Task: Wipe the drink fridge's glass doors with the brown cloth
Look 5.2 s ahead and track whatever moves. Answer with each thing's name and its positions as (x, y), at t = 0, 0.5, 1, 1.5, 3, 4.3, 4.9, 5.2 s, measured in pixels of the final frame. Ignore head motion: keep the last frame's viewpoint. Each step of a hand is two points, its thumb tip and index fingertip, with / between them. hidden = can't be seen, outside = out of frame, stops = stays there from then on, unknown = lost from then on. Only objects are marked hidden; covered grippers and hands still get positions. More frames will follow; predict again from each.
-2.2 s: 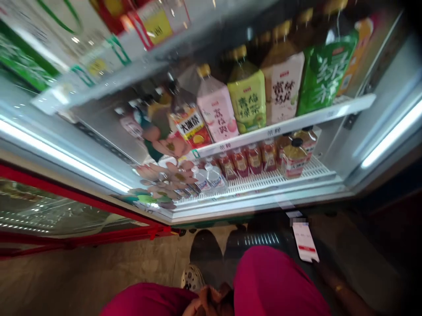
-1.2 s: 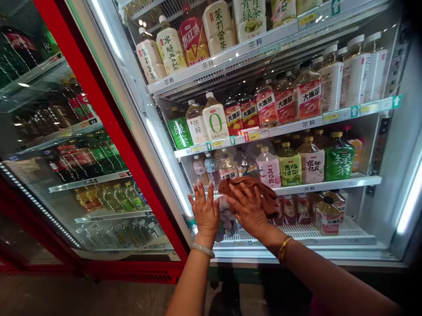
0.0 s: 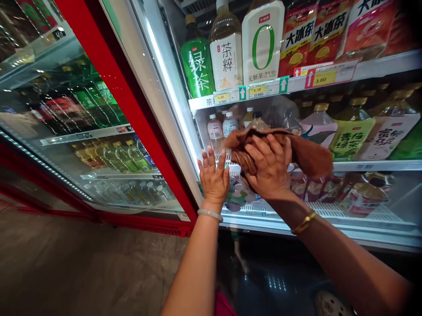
brown cloth: (274, 153) (282, 150) (282, 162) (296, 172) (327, 176) (380, 147) (391, 148) (370, 173)
left hand: (225, 168)/(225, 152) (227, 164)/(225, 147) (243, 167)/(241, 149) (256, 168)/(255, 146) (281, 160)/(285, 137) (301, 159)/(311, 134) (310, 160)/(326, 134) (315, 161)/(326, 135)
right hand: (243, 169)/(242, 151) (244, 169)/(245, 155) (257, 179)/(254, 165) (272, 182)/(270, 171) (310, 180)/(305, 171) (376, 153)/(392, 138) (353, 162)/(373, 145) (346, 178)/(346, 169)

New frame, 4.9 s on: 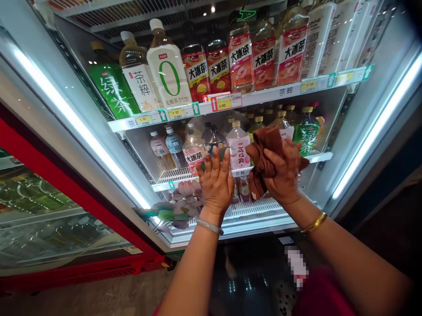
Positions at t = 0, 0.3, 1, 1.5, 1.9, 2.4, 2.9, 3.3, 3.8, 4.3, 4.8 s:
brown cloth: (269, 158) (267, 177) (285, 151) (278, 160) (290, 159) (289, 156) (287, 160) (305, 151) (314, 151) (307, 159) (323, 158)
left hand: (227, 172)/(226, 152) (233, 172)/(232, 151) (237, 168)/(234, 148) (249, 169)/(247, 148) (252, 167)/(248, 146) (252, 166)/(248, 146) (253, 163)/(245, 144) (257, 162)/(249, 144) (282, 169)/(280, 149) (281, 166)/(278, 146) (299, 169)/(298, 150)
right hand: (254, 170)/(258, 157) (256, 183)/(252, 176) (269, 166)/(275, 149) (269, 170)/(271, 156) (280, 167)/(284, 151) (278, 166)/(285, 150) (278, 168)/(281, 154) (293, 161)/(300, 143) (300, 164)/(309, 146) (297, 170)/(299, 156) (306, 167)/(314, 153)

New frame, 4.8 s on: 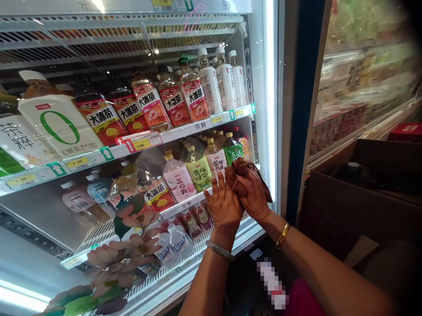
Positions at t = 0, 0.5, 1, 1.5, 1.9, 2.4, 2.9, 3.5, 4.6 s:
brown cloth: (245, 178) (255, 175) (262, 171) (263, 167) (268, 165) (273, 170) (252, 183) (228, 211) (204, 217)
left hand: (232, 191)/(227, 174) (238, 184)/(231, 166) (240, 185)/(237, 167) (241, 183)/(238, 166) (244, 184)/(240, 167) (245, 186)/(241, 168) (238, 198)/(237, 179) (212, 217)/(209, 197) (185, 237)/(180, 216)
right hand: (237, 188)/(237, 175) (243, 183)/(243, 173) (251, 178)/(256, 163) (256, 174)/(262, 159) (261, 175)/(266, 158) (261, 177)/(269, 162) (247, 191)/(249, 178) (227, 208)/(222, 197) (201, 222)/(192, 212)

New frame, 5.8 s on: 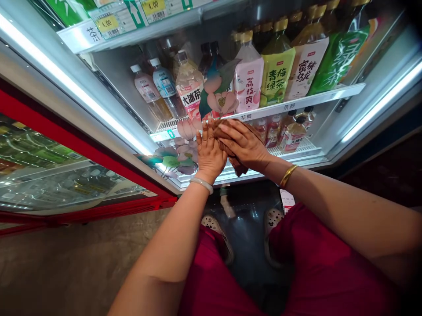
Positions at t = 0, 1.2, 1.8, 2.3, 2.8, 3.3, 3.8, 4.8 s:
brown cloth: (232, 145) (227, 126) (201, 146) (194, 159) (177, 163) (170, 168) (170, 168) (146, 155)
left hand: (224, 144)/(218, 124) (205, 147)/(197, 126) (196, 155)/(194, 138) (177, 158)/(168, 141) (163, 163)/(155, 146) (146, 168)/(143, 148) (145, 163)/(135, 146) (134, 166)/(118, 149)
right hand: (230, 146)/(219, 137) (220, 134)/(205, 121) (197, 153)/(181, 146) (187, 160)/(169, 158) (172, 169)/(151, 167) (163, 171)/(147, 168) (161, 174)/(148, 172) (137, 164)/(125, 162)

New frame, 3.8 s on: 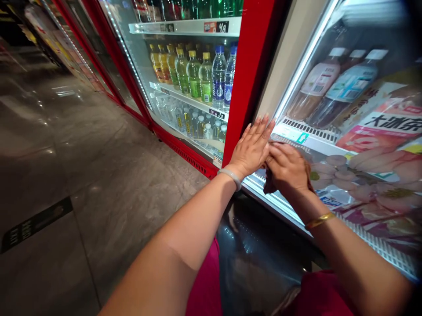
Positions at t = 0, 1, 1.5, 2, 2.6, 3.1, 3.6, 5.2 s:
brown cloth: (282, 167) (288, 142) (305, 127) (316, 110) (285, 150) (284, 179) hidden hidden
left hand: (266, 145)/(274, 124) (260, 141)/(263, 117) (257, 148)/(266, 126) (257, 146)/(267, 125) (252, 145)/(256, 124) (252, 166)/(263, 152) (252, 177)/(262, 163) (318, 207)/(350, 206)
right hand: (265, 164)/(258, 154) (267, 142)/(260, 132) (284, 131)/(275, 116) (291, 120)/(281, 102) (266, 151)/(259, 145) (266, 181)/(257, 174) unknown

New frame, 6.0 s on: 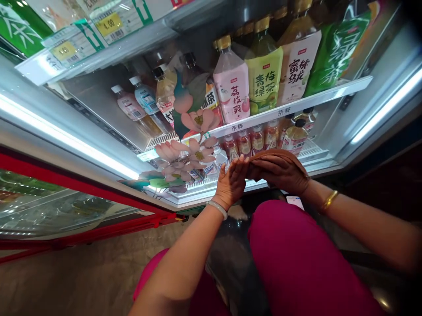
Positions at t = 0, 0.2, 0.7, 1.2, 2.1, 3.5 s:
brown cloth: (276, 163) (268, 175) (275, 169) (289, 161) (296, 164) (341, 153)
left hand: (240, 177)/(247, 161) (245, 174)/(248, 159) (251, 174)/(256, 157) (259, 174)/(262, 155) (272, 173)/(276, 154) (279, 174)/(297, 155)
right hand: (263, 176)/(252, 175) (266, 178)/(258, 179) (270, 172)/(266, 166) (280, 166)/(278, 156) (292, 163)/(289, 152) (329, 153)/(357, 136)

